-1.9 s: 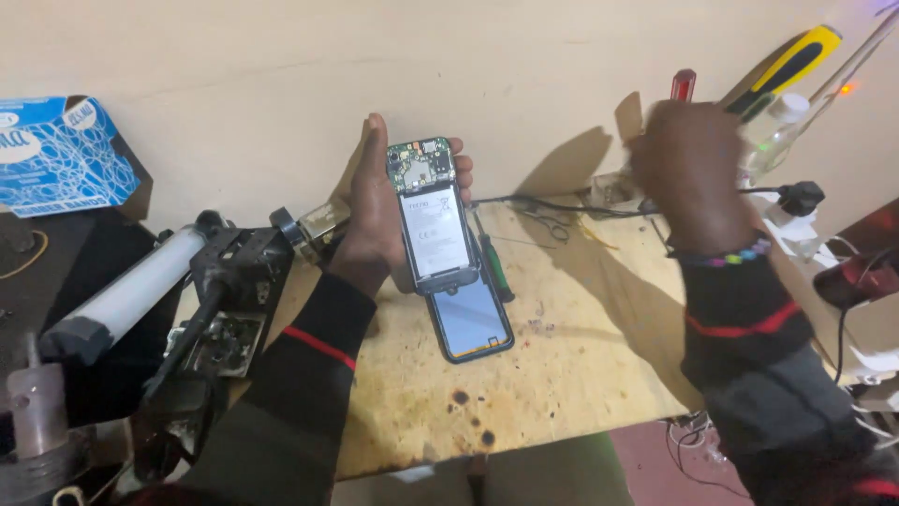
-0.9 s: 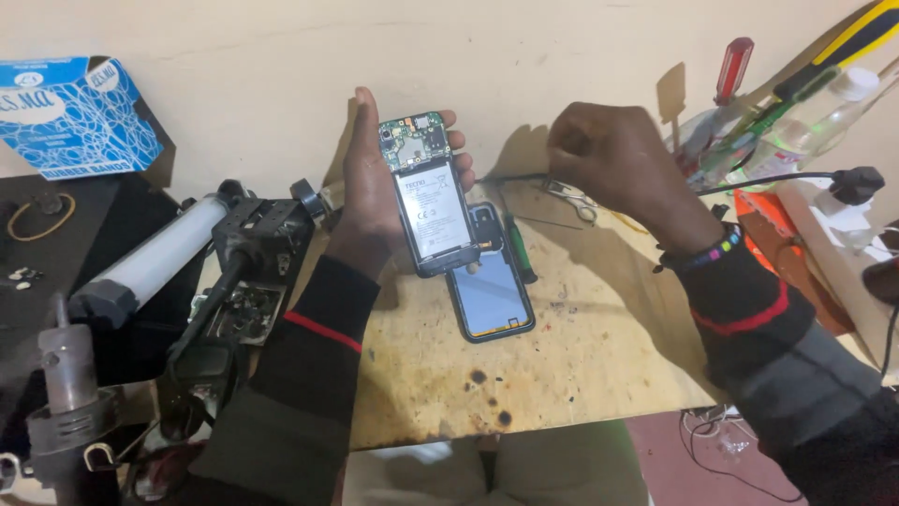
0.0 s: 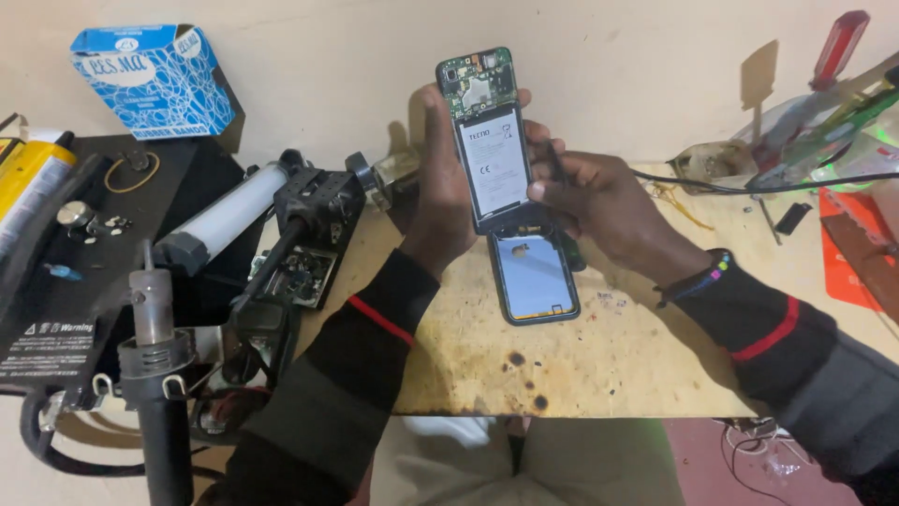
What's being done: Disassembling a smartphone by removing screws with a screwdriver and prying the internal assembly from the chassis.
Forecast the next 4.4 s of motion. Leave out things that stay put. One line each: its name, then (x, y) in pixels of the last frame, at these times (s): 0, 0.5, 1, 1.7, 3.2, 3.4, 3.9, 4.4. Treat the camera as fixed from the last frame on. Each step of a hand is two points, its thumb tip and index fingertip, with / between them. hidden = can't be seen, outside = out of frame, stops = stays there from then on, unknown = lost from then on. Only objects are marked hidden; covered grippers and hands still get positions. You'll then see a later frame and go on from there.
opened smartphone with exposed battery: (490, 141) (468, 147) (454, 143) (462, 141) (446, 137) (441, 142) (468, 137) (454, 136)
metal tweezers: (556, 169) (522, 160) (506, 197) (497, 214) (511, 220) (511, 219) (501, 217) (509, 218)
left hand: (424, 109)/(528, 97) (399, 101)/(506, 99) (388, 105)/(485, 94) (410, 111)/(484, 99) (369, 119)/(460, 92) (365, 118)/(452, 98) (411, 120)/(490, 93) (380, 119)/(473, 92)
right hand: (531, 188)/(539, 200) (543, 181)/(530, 164) (535, 212)/(514, 205) (562, 233)/(515, 224) (525, 222)/(503, 206) (524, 224)/(501, 205) (569, 237)/(508, 217) (528, 220)/(508, 204)

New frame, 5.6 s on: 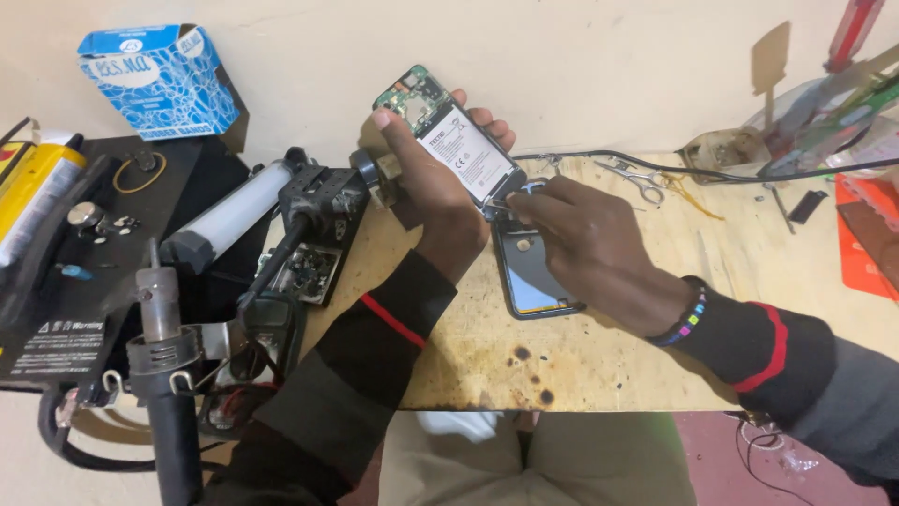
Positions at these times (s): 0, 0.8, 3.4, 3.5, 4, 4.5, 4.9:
opened smartphone with exposed battery: (451, 143) (445, 145) (537, 159) stops
metal tweezers: (503, 209) (507, 208) (619, 245) (623, 243) (634, 250) (628, 254) (627, 249)
orange plastic sheet: (868, 239) (868, 239) (868, 239) (868, 239) outside (767, 242) (738, 234)
left hand: (376, 118)/(462, 98) (368, 125)/(452, 104) (484, 101)/(564, 119) (485, 99)/(565, 117) (493, 103)/(574, 122) (490, 104)/(570, 123) (486, 100)/(565, 118)
right hand: (536, 209)/(512, 204) (547, 204)/(514, 201) (820, 216)/(824, 233) (826, 222)/(845, 226) (823, 213)/(829, 228) (787, 212)/(728, 236) (727, 246)/(694, 215)

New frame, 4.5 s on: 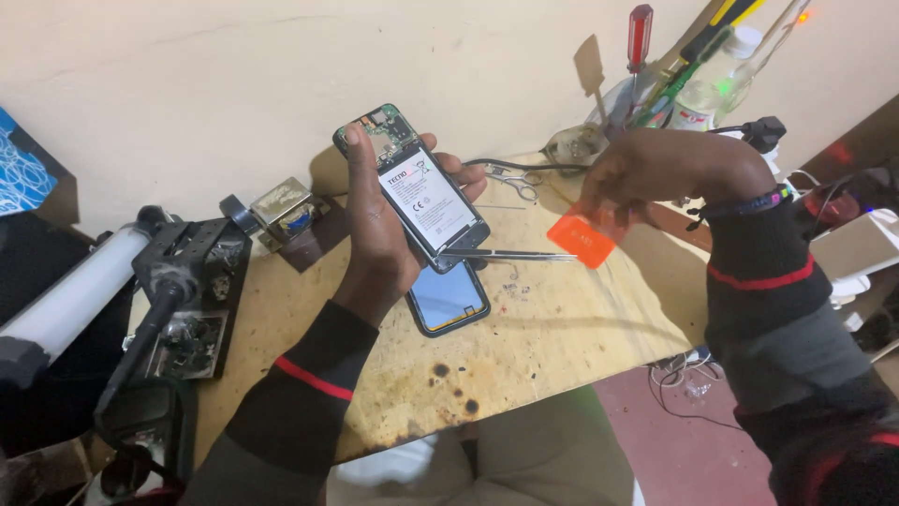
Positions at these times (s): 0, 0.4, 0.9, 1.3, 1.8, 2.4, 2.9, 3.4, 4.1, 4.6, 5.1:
opened smartphone with exposed battery: (414, 187) (411, 185) (402, 183) (398, 179) (386, 176) (346, 178) (328, 175) (330, 170) (361, 164) (418, 145) (436, 203)
metal tweezers: (508, 256) (506, 251) (497, 246) (494, 245) (482, 241) (437, 210) (439, 157) (439, 157) (459, 147) (510, 93) (482, 93)
orange plastic sheet: (593, 235) (583, 225) (558, 219) (553, 221) (547, 201) (476, 249) (436, 284) (429, 284) (465, 275) (521, 214) (536, 208)
left hand: (347, 137)/(431, 144) (342, 134)/(426, 140) (329, 134)/(417, 136) (323, 132)/(414, 133) (313, 133)/(404, 132) (284, 154)/(338, 132) (286, 153)/(332, 142) (302, 144)/(360, 133) (347, 143)/(358, 110) (341, 135)/(399, 108) (406, 156)/(470, 179)
right hand: (629, 193)/(592, 220) (595, 227)/(564, 206) (565, 218)/(541, 212) (563, 212)/(549, 218) (563, 210)/(538, 204) (491, 174)/(491, 158) (447, 222)/(451, 220) (444, 215)/(450, 217) (461, 196)/(462, 188) (511, 142)/(506, 146) (513, 144)/(502, 145)

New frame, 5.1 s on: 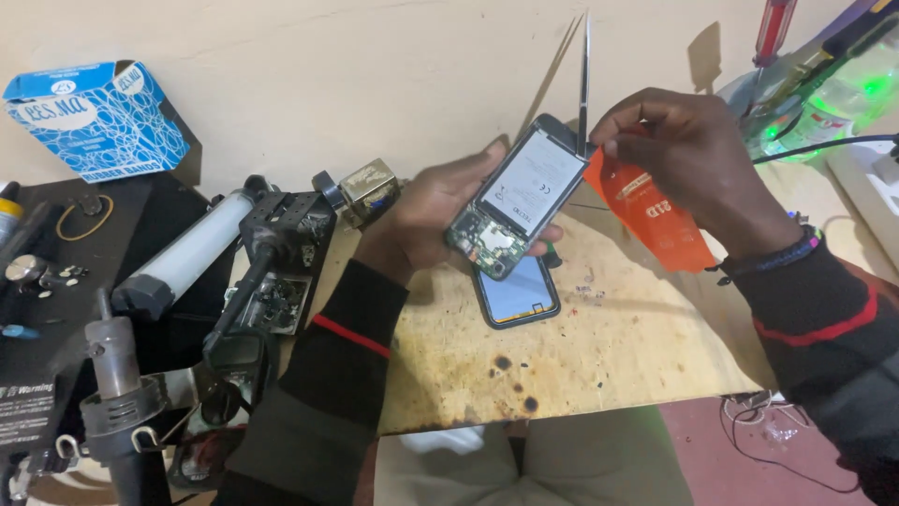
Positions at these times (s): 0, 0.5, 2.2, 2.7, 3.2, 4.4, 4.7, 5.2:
opened smartphone with exposed battery: (520, 195) (523, 197) (533, 202) (534, 211) (536, 218) (542, 224) stops
metal tweezers: (584, 84) (546, 70) (513, 79) (506, 95) (509, 105) (519, 112) stops
orange plastic sheet: (650, 208) (631, 222) (636, 209) (636, 213) (633, 219) (640, 236) stops
clear plastic bottle with white cap: (829, 107) (829, 107) (829, 107) (804, 122) (716, 64) (680, 84) (678, 86) (670, 88)
left hand: (497, 146)/(557, 173) (489, 133)/(572, 160) (489, 139)/(570, 164) (486, 148)/(563, 177) (487, 158)/(571, 169) (496, 161)/(574, 181) (497, 162)/(577, 180) (496, 160)/(583, 179)
right hand: (608, 140)/(596, 140) (583, 152)/(605, 144) unknown

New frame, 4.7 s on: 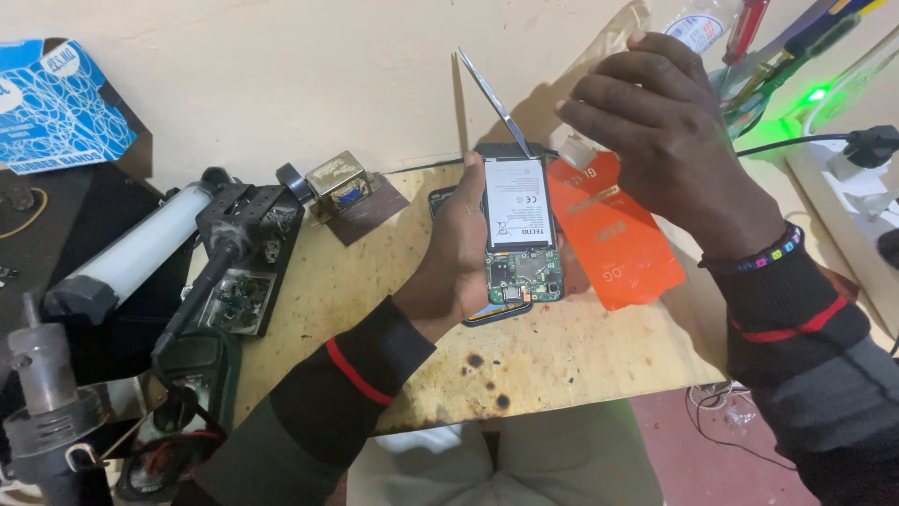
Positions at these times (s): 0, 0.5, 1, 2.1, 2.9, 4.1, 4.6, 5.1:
opened smartphone with exposed battery: (518, 219) (518, 219) (519, 218) (515, 213) (511, 203) (490, 186) stops
metal tweezers: (494, 103) (493, 102) (496, 101) (490, 91) (480, 75) (466, 57) stops
orange plastic sheet: (614, 231) (611, 230) (609, 233) (597, 277) (597, 277) (606, 165) (592, 146) (580, 183)
clear plastic bottle with white cap: (657, 70) (653, 66) (657, 67) (890, 55) (813, 103) (799, 107) stops
left hand: (471, 154)/(552, 174) (470, 153)/(558, 173) (471, 152)/(562, 171) (467, 150)/(546, 169) (460, 141)/(549, 156) (439, 126)/(527, 137) (444, 126)/(527, 133) (446, 129)/(527, 140)
right hand: (594, 100)/(563, 108) (603, 90)/(566, 101) (611, 88)/(567, 103) outside (813, 81)/(848, 73) (601, 145)/(613, 129) (575, 120)/(572, 122) (546, 152)/(554, 161)

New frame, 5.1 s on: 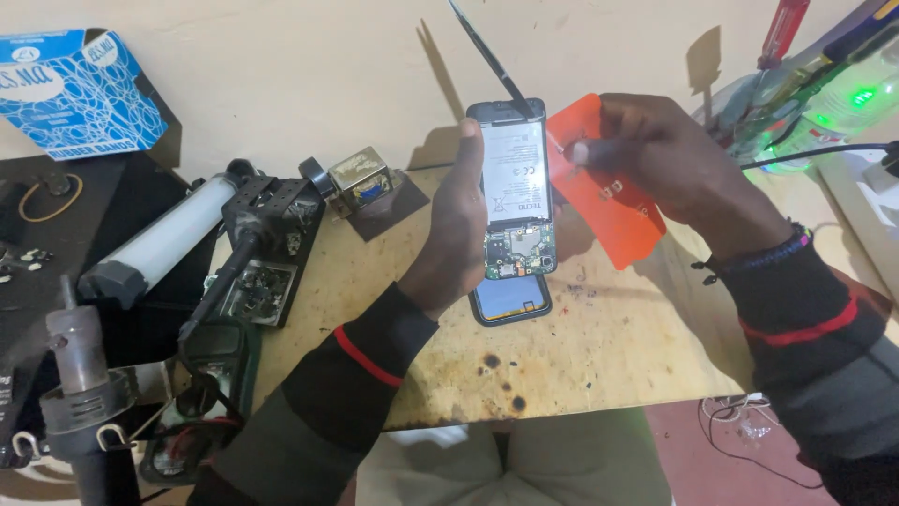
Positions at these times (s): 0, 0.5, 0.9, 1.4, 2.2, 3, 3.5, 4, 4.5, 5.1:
opened smartphone with exposed battery: (515, 187) (514, 187) (514, 190) (535, 216) (539, 219) (495, 179) (481, 172) (516, 197) (524, 207) (518, 221)
metal tweezers: (492, 58) (505, 60) (521, 63) (557, 74) (611, 81) hidden hidden hidden hidden hidden
orange plastic sheet: (604, 183) (605, 184) (609, 188) (630, 229) (645, 235) (598, 179) (581, 174) (617, 197) (627, 203) (640, 208)
left hand: (469, 126)/(550, 139) (472, 121)/(556, 152) (483, 123)/(558, 154) (540, 181)/(575, 203) (569, 199)/(581, 198) (519, 154)/(540, 164) (499, 141)/(525, 133) (482, 130)/(560, 145) (494, 133)/(568, 183) (511, 145)/(578, 186)
right hand: (569, 151)/(577, 161) (571, 150)/(570, 161) (573, 143)/(564, 157) (583, 122)/(573, 125) (581, 115)/(596, 129) (635, 200)/(636, 206) (627, 111)/(621, 128) (570, 142)/(586, 166) (568, 154)/(572, 168) (577, 169)/(586, 164)

